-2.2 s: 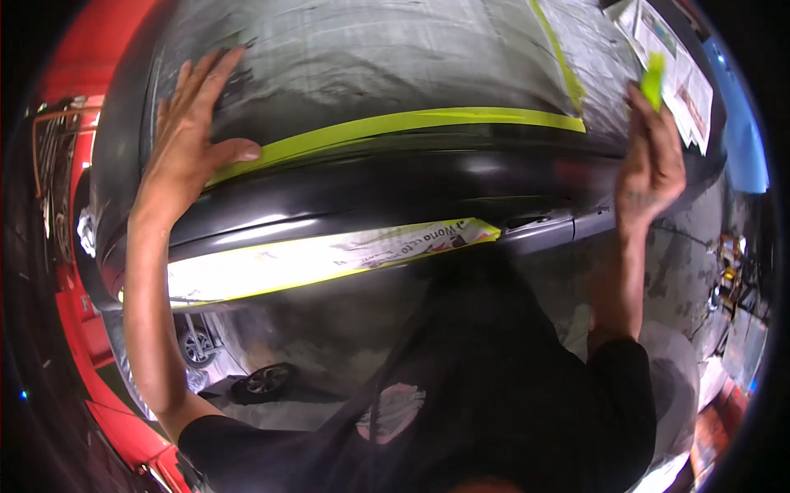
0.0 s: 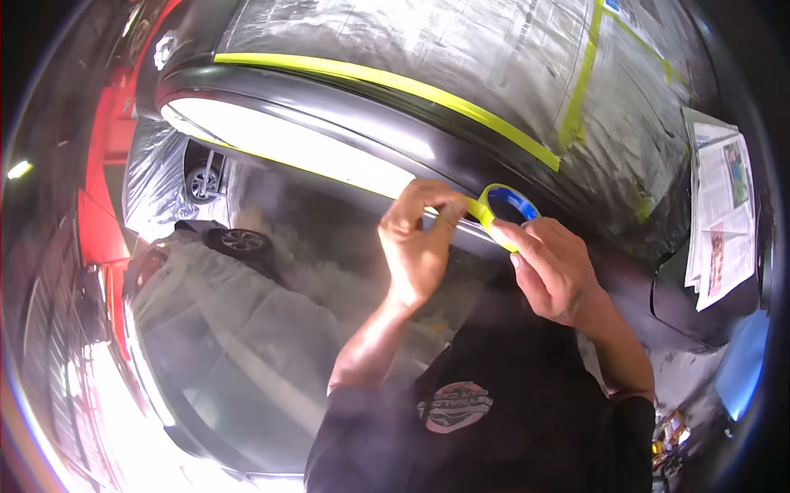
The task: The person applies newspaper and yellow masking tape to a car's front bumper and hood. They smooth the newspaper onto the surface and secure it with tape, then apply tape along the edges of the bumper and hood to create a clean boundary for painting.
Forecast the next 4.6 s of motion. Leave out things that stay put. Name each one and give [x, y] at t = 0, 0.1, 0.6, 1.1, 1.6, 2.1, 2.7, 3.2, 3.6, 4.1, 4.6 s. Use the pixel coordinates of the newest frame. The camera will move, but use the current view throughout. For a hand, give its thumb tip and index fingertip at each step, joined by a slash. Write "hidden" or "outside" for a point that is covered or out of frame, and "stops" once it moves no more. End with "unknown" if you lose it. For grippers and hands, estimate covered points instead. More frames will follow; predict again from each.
roll of yellow masking tape: [509, 214] [502, 197] [487, 136] [509, 142] hidden hidden [599, 223] [595, 217] [592, 214] [647, 291] [597, 317]
left hand: [464, 207]/[460, 200] [416, 148]/[411, 147] [295, 59]/[292, 59] [297, 58]/[291, 59] [294, 56]/[288, 60] [394, 104]/[389, 85] [425, 129]/[422, 111] [514, 169]/[514, 144] [541, 190]/[549, 166] [552, 203]/[553, 174] [304, 75]/[295, 63]
right hand: [522, 255]/[501, 220] [522, 231]/[499, 193] [494, 119]/[469, 101] [501, 118]/[481, 105] [521, 153]/[505, 142] [516, 151]/[504, 142] [594, 205]/[581, 183] [579, 201]/[584, 201] [570, 188]/[578, 184] [644, 263]/[628, 226] [596, 318]/[593, 287]

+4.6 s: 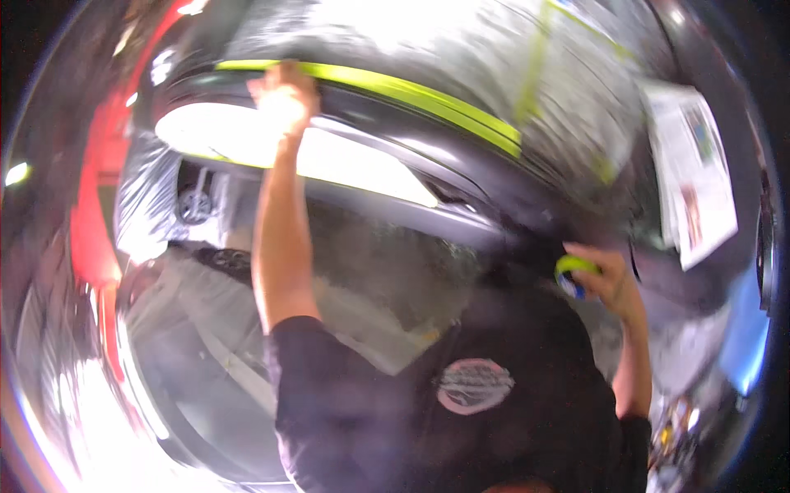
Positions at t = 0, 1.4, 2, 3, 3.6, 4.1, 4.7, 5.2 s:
roll of yellow masking tape: [576, 276] [600, 349] [660, 388] hidden hidden hidden hidden hidden
left hand: [300, 85]/[293, 75] [571, 223]/[586, 213] [661, 379]/[663, 375] unknown
right hand: [576, 276]/[569, 249] [596, 355]/[608, 340] [653, 402]/[667, 383] unknown

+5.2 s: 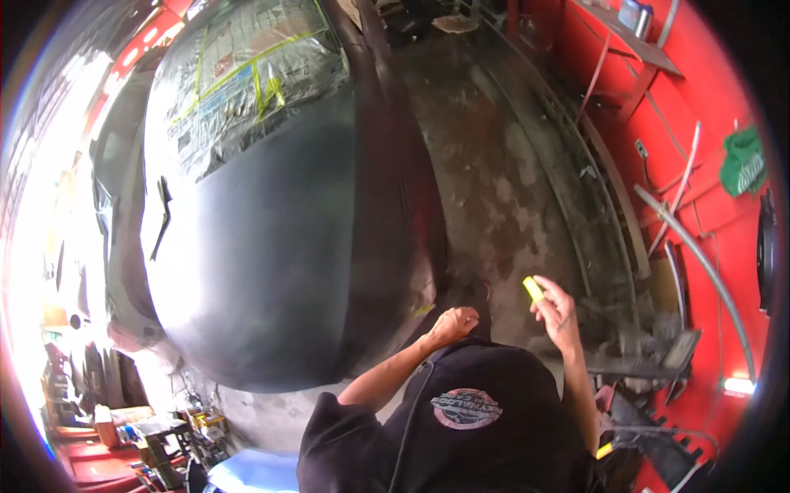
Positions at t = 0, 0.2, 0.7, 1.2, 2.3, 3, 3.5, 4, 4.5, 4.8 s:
roll of yellow masking tape: [533, 290] [548, 235] [559, 161] [489, 56] [428, 43] [412, 42] [407, 40] stops
left hand: [475, 321]/[476, 317] [494, 259]/[493, 258] [436, 100]/[435, 95] [347, 56]/[344, 53] [338, 45]/[332, 37] outside outside outside stops
right hand: [540, 300]/[536, 280] [554, 239]/[548, 225] [563, 155]/[554, 149] [496, 56]/[487, 56] [435, 40]/[424, 42] [415, 40]/[410, 44] [411, 37]/[404, 40] stops

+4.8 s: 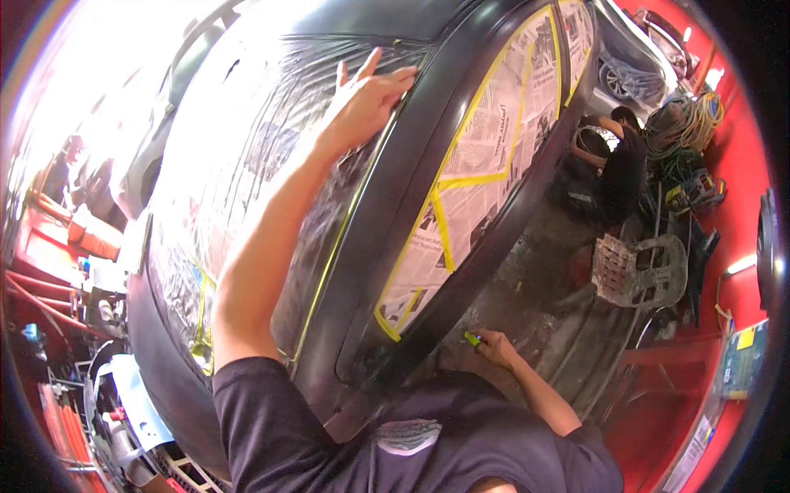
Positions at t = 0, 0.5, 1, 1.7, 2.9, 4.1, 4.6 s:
roll of yellow masking tape: [473, 339] [463, 339] [448, 345] [433, 374] [365, 386] [288, 369] hidden
left hand: [393, 96]/[411, 81] [368, 164]/[384, 145] [310, 284]/[325, 266] [328, 295]/[308, 294] [303, 356]/[294, 356] [291, 385]/[292, 387] [294, 383]/[294, 387]
right hand: [479, 344]/[471, 329] [472, 345]/[463, 332] [459, 354]/[448, 337] [440, 379]/[429, 364] [377, 397]/[362, 373] [286, 364]/[280, 365] [295, 359]/[290, 358]

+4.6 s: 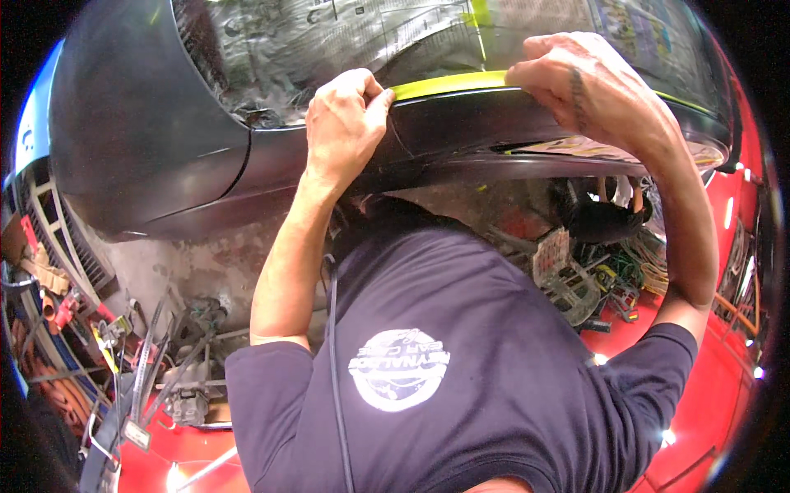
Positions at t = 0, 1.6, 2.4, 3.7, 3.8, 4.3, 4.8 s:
roll of yellow masking tape: hidden hidden [675, 75] [704, 95] [713, 98] hidden hidden
left hand: [391, 92]/[375, 97] [419, 88]/[394, 86] [559, 73]/[538, 47] [643, 76]/[640, 53] [647, 79]/[643, 55] [653, 78]/[653, 57] [670, 88]/[667, 66]
right hand: [540, 90]/[524, 79] [644, 85]/[659, 95] [678, 98]/[681, 95] [706, 107]/[710, 112] [714, 110]/[714, 110] [725, 116]/[730, 118] [717, 112]/[722, 113]

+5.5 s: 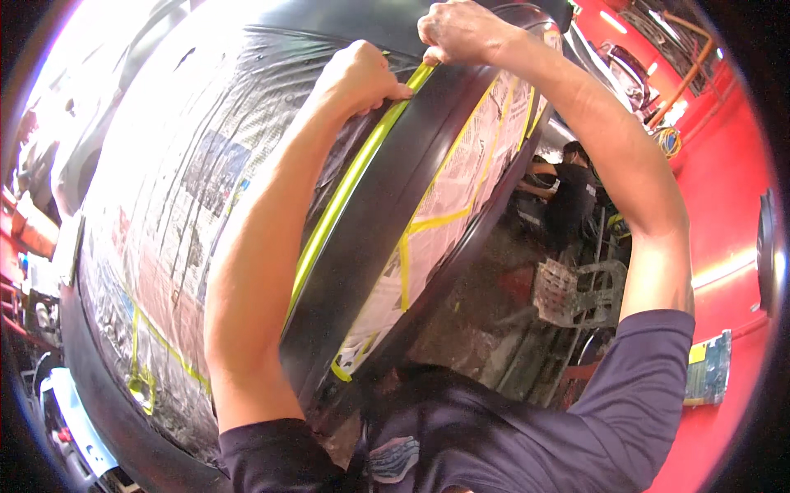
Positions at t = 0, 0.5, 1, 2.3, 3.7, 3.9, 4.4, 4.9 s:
roll of yellow masking tape: hidden hidden [545, 88] [448, 135] [331, 349] [331, 352] [221, 373] [231, 397]
left hand: [408, 94]/[377, 96] [412, 68]/[387, 72] [432, 68]/[399, 71] [266, 374]/[250, 379] [270, 413]/[249, 393] [236, 382]/[209, 361] [192, 346]/[174, 326] [159, 317]/[150, 316]
right hand: [435, 56]/[447, 42] [432, 58]/[446, 57] [556, 92]/[555, 108] [476, 142]/[469, 129] [338, 358]/[359, 351] [340, 363]/[362, 356] [241, 401]/[242, 395] [250, 421]/[249, 414]

